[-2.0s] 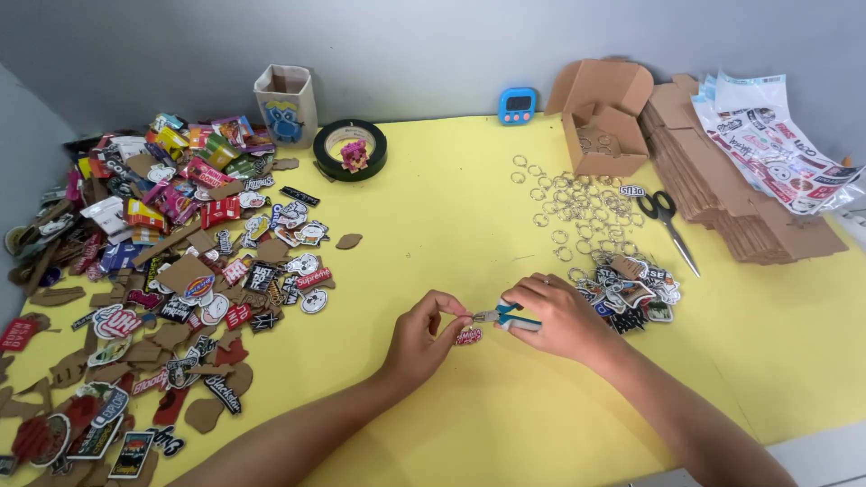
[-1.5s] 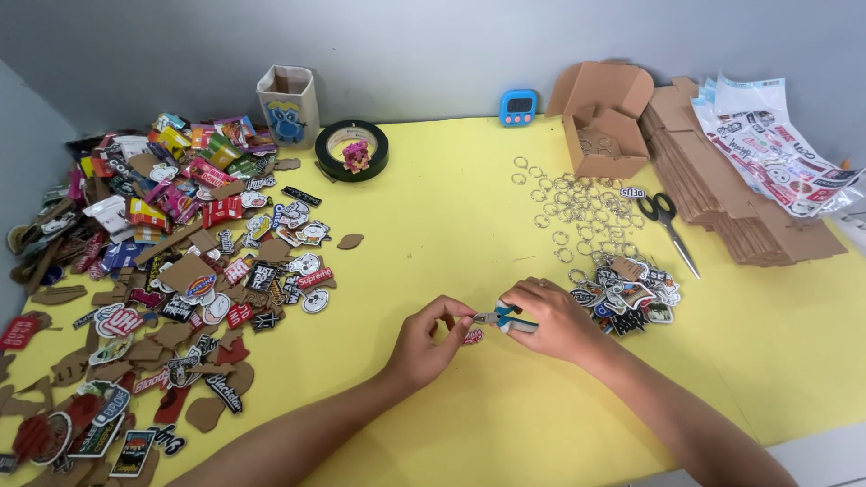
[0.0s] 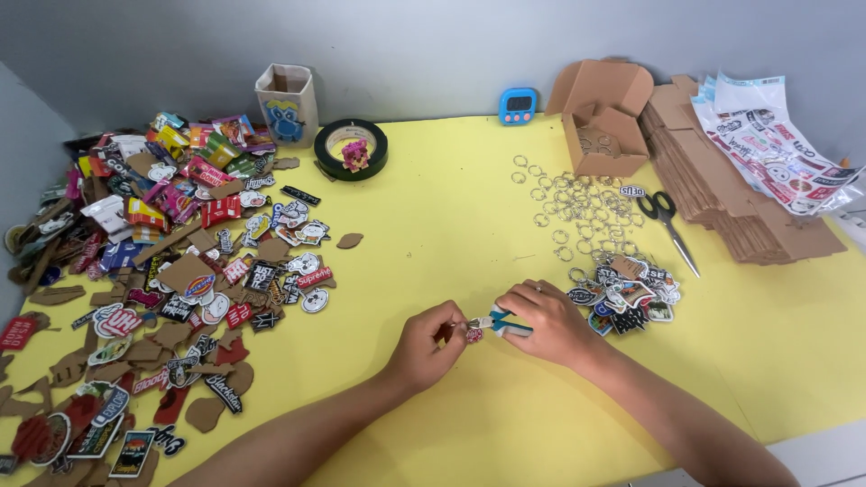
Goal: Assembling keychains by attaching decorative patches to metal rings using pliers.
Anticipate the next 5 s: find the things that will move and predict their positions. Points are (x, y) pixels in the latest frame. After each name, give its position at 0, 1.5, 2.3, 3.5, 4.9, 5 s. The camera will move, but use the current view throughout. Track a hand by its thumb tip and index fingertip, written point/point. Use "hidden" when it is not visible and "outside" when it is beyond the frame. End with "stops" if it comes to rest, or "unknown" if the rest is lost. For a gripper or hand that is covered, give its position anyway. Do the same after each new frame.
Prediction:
blue-handled pliers: (502, 323) (512, 287) stops
left hand: (464, 328)/(464, 339) (477, 329)/(476, 335) (483, 332)/(474, 312) (477, 330)/(472, 312) (466, 330)/(466, 318) (467, 331)/(465, 316)
right hand: (502, 326)/(501, 312) (484, 331)/(480, 324) (484, 326)/(483, 328) (483, 329)/(480, 326) (486, 320)/(482, 319) (484, 319)/(481, 318)

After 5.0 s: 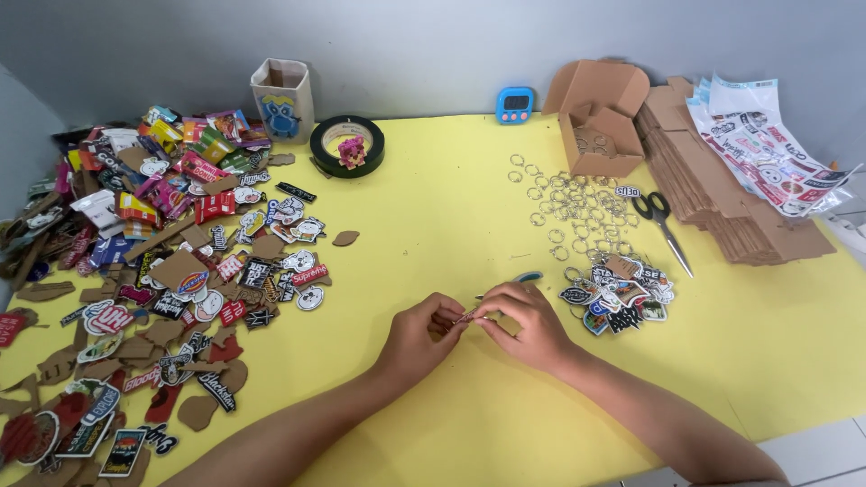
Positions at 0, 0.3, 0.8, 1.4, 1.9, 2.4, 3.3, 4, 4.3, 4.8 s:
metal key ring with chain: (472, 318) (472, 320) (474, 320) hidden hidden (474, 332) (477, 336) (475, 335) (475, 335) (480, 341)
left hand: (464, 330)/(461, 315) (467, 332)/(459, 318) (468, 331)/(457, 319) (464, 330)/(449, 330) (461, 323)/(441, 325) (464, 328)/(447, 328) (464, 332)/(450, 333) (463, 329)/(453, 333) (468, 330)/(455, 322) (471, 337)/(465, 328)

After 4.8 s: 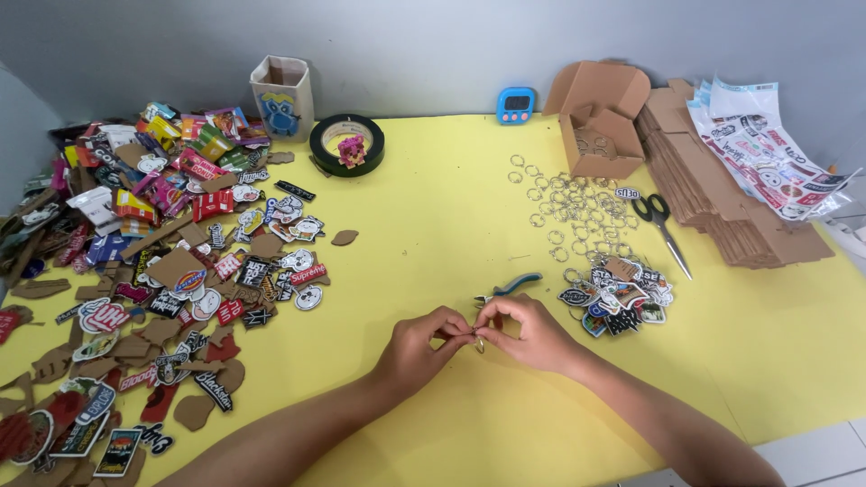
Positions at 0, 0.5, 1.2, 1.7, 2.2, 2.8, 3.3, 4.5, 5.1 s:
right hand: (479, 333)/(477, 328) (482, 329)/(476, 326) (485, 330)/(481, 329) (485, 330)/(482, 326) (485, 330)/(484, 328) (485, 333)/(491, 332) (483, 331)/(488, 334) (502, 310)/(504, 283) (507, 311)/(492, 281)

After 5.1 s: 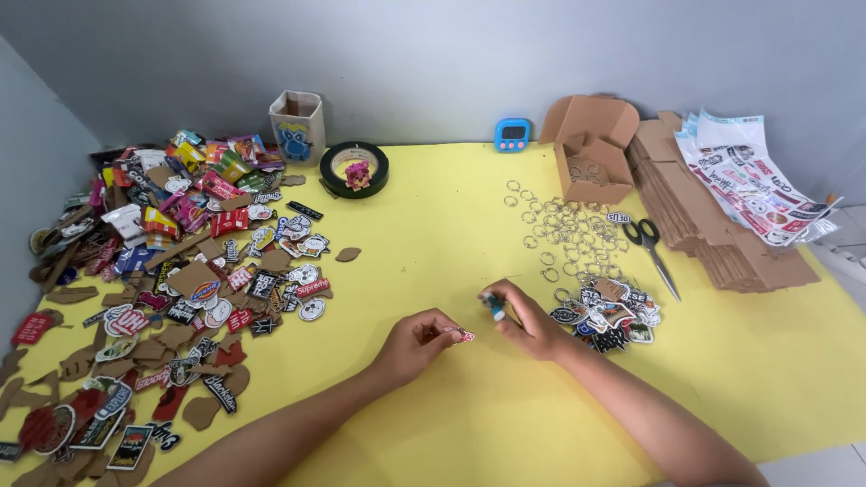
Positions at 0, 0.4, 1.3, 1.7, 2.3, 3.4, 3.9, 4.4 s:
blue-handled pliers: (495, 307) (489, 336) stops
small red and white patch: (463, 335) (467, 342) (469, 349) (469, 350) stops
left hand: (465, 335)/(464, 331) (465, 345)/(465, 342) (464, 350)/(466, 349) stops
right hand: (495, 322)/(482, 295) (490, 338)/(481, 328) (498, 337)/(488, 327) (497, 335)/(487, 327) (495, 336)/(483, 330) (496, 334)/(481, 334) (496, 331)/(486, 337) (501, 326)/(489, 327)

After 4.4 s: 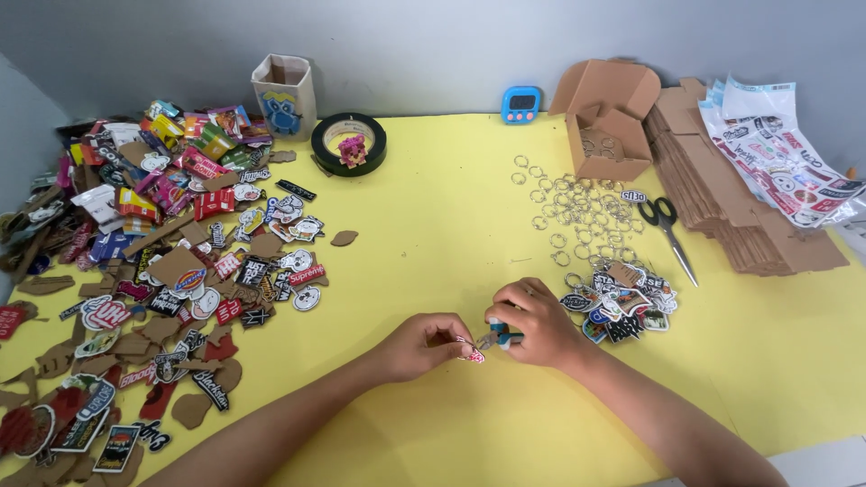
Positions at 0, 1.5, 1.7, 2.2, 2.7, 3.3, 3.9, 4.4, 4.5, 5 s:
right hand: (509, 319)/(496, 321) (506, 318)/(490, 326) (507, 318)/(489, 327) (506, 317)/(489, 327) (503, 322)/(497, 331) (505, 324)/(485, 327) (508, 328)/(493, 335) (490, 335)/(486, 327) stops

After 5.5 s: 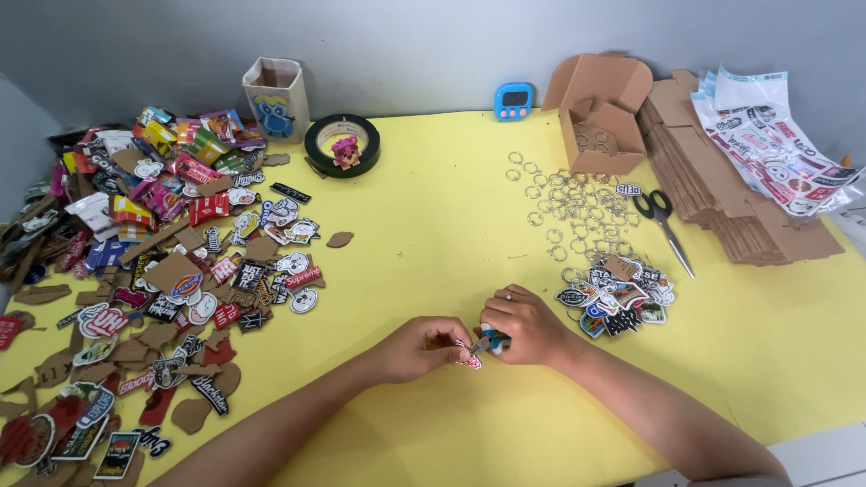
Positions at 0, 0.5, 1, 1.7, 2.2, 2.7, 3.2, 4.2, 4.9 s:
blue-handled pliers: (492, 338) (493, 339) (494, 343) (492, 328) (492, 328) (490, 327) (490, 326) (500, 320) (492, 333)
small red and white patch: (471, 360) (471, 360) (470, 363) (453, 338) (452, 338) (451, 336) (451, 334) (466, 331) (468, 351)
left hand: (471, 357)/(473, 356) (473, 357)/(474, 356) (472, 360)/(471, 359) (456, 336)/(459, 337) (455, 334)/(458, 334) (456, 333)/(460, 333) (456, 333)/(459, 333) (462, 334)/(462, 331) (468, 352)/(470, 349)
right hand: (489, 334)/(487, 326) (487, 331)/(485, 326) (491, 334)/(489, 329) (483, 324)/(489, 318) (484, 322)/(488, 316) (486, 323)/(488, 315) (485, 322)/(486, 311) (491, 312)/(494, 305) (493, 325)/(488, 320)

